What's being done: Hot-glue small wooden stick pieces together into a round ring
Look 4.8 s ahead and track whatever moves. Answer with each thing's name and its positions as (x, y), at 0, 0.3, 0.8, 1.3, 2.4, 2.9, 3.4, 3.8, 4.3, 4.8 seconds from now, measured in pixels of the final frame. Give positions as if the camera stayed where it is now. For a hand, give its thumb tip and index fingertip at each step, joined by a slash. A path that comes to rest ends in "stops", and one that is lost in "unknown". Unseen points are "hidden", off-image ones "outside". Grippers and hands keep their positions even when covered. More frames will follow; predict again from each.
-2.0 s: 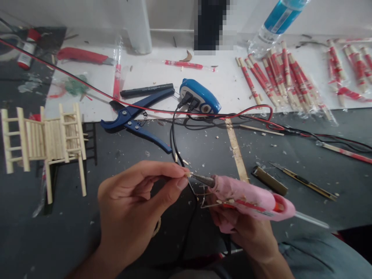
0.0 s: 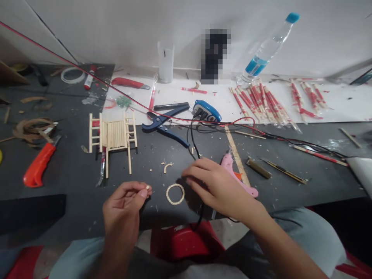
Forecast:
small wooden stick piece: (148, 188) (146, 203) (155, 202) (160, 203) (166, 193) (160, 195) (157, 200) (158, 200) (177, 209) (184, 213)
curved arc of glued wooden pieces: (167, 166) (168, 175) (169, 190) (168, 192) (171, 188) (170, 190) (169, 189) (169, 190) (188, 208) (192, 216)
left hand: (149, 187)/(141, 188) (144, 201)/(139, 203) (153, 202)/(151, 203) (159, 204)/(156, 204) (165, 193)/(163, 193) (159, 196)/(156, 196) (156, 202)/(153, 200) (156, 200)/(155, 200) (171, 210)/(168, 209) (180, 217)/(175, 215)
right hand: (189, 179)/(181, 181) (166, 169)/(166, 173) (171, 189)/(170, 191) (170, 191)/(168, 192) (177, 189)/(167, 189) (174, 187)/(170, 189) (171, 188)/(171, 190) (173, 189)/(172, 193) (191, 211)/(193, 204) (195, 216)/(198, 208)

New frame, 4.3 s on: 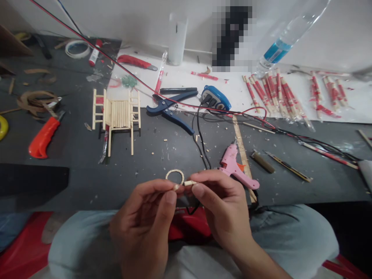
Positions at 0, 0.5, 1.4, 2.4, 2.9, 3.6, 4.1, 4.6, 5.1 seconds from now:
small wooden stick piece: (176, 187) (183, 191) (184, 190) (184, 189) (182, 191) (190, 198) (192, 197) hidden hidden
curved arc of glued wooden pieces: (189, 183) (193, 190) (191, 189) (190, 189) (189, 172) (187, 152) stops
left hand: (171, 188)/(167, 186) (179, 195)/(174, 191) (176, 193)/(180, 191) (176, 193)/(180, 190) (172, 192)/(178, 188) (183, 193)/(190, 196) (183, 194)/(189, 197) (161, 163)/(164, 163) (181, 154)/(184, 151)
right hand: (191, 188)/(194, 182) (195, 192)/(199, 185) (190, 192)/(199, 186) (191, 190)/(194, 186) (192, 171)/(186, 170) (192, 200)/(191, 202) (200, 198)/(197, 205) (206, 174)/(205, 182) (190, 151)/(191, 157)

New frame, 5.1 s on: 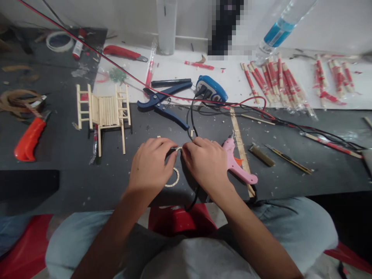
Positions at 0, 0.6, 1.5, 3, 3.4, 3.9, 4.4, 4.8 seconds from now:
curved arc of glued wooden pieces: (178, 148) (187, 169) hidden (163, 173) (169, 188) (175, 198) (178, 190) (171, 174)
left hand: (174, 151)/(178, 148) (184, 166)/(187, 169) (179, 179)/(178, 184) (161, 179)/(159, 170) (166, 188)/(166, 185) (173, 192)/(179, 194) (178, 190)/(172, 180) (158, 179)/(153, 171)
right hand: (184, 147)/(186, 153) (193, 171)/(190, 173) (200, 171)/(199, 179) (173, 171)/(170, 174) (174, 188)/(171, 183) (183, 198)/(177, 203) (186, 186)/(179, 186) (179, 172)/(175, 175)

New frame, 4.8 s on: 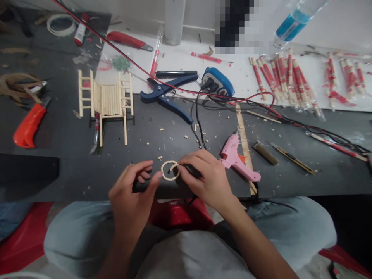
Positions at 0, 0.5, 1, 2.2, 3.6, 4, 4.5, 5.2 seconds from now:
curved arc of glued wooden pieces: (174, 166) (167, 164) (166, 163) (167, 162) (166, 162) (166, 161) (166, 161) (173, 165)
left hand: (160, 172)/(155, 163) (162, 167)/(162, 161) (164, 165)/(164, 159) (163, 163)/(164, 160) (158, 168)/(160, 161) (159, 166)/(161, 165) (156, 164)/(158, 158) (163, 167)/(161, 165)
right hand: (181, 165)/(177, 168) (173, 163)/(170, 165) (174, 162)/(171, 166) (177, 164)/(173, 165) (173, 160)/(171, 166) (174, 160)/(172, 167) (174, 160)/(172, 166) (176, 167)/(179, 170)

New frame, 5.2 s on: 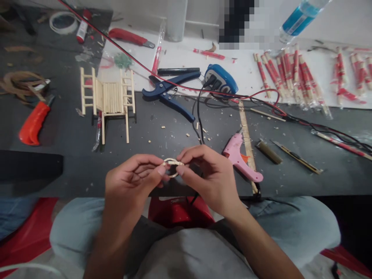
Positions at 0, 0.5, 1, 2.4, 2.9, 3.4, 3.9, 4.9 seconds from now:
pink hot glue gun: (237, 156) (237, 156) (237, 156) (301, 199) (289, 203) (293, 204) (292, 207) (276, 196)
small wooden stick piece: hidden hidden hidden (240, 196) (238, 197) (233, 196) (235, 196) (226, 185)
curved arc of glued wooden pieces: (174, 163) (192, 202) (193, 153) hidden hidden (190, 154) stops
left hand: (163, 165)/(162, 162) (187, 214)/(185, 216) (198, 153)/(204, 150) (229, 185)/(235, 193) (231, 192)/(236, 195) (226, 191)/(232, 195) (233, 190)/(235, 192) (224, 182)/(228, 185)
right hand: (177, 165)/(179, 168) (199, 234)/(210, 229) (205, 156)/(205, 155) (295, 226)/(260, 202) (284, 236)/(267, 224) (275, 216)/(263, 223) (265, 222)/(258, 228) (258, 211)/(254, 226)

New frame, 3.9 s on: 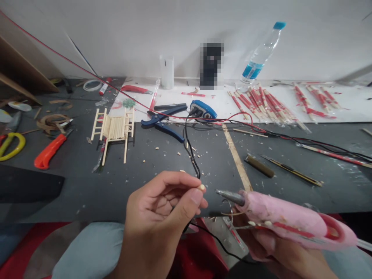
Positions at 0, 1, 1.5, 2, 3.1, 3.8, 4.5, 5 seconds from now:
pink hot glue gun: (291, 220) (275, 211) (263, 193) (233, 182) (188, 152) (219, 161) (239, 187) (264, 200)
small wooden stick piece: (202, 188) (198, 182) (184, 182) (244, 245) (202, 194) (227, 223) (235, 253) (188, 214)
left hand: (205, 188)/(201, 185) (200, 183)/(201, 183) (184, 176)/(194, 188) (234, 220)/(254, 238) (202, 184)/(206, 205) (219, 206)/(227, 235) (230, 238)/(235, 260) (184, 199)/(190, 225)
right hand: (244, 224)/(251, 243) (243, 217)/(252, 245) (236, 196)/(229, 196) (258, 231)/(238, 180) (208, 187)/(206, 164) (224, 193)/(215, 174) (249, 224)/(224, 212) (270, 237)/(237, 218)

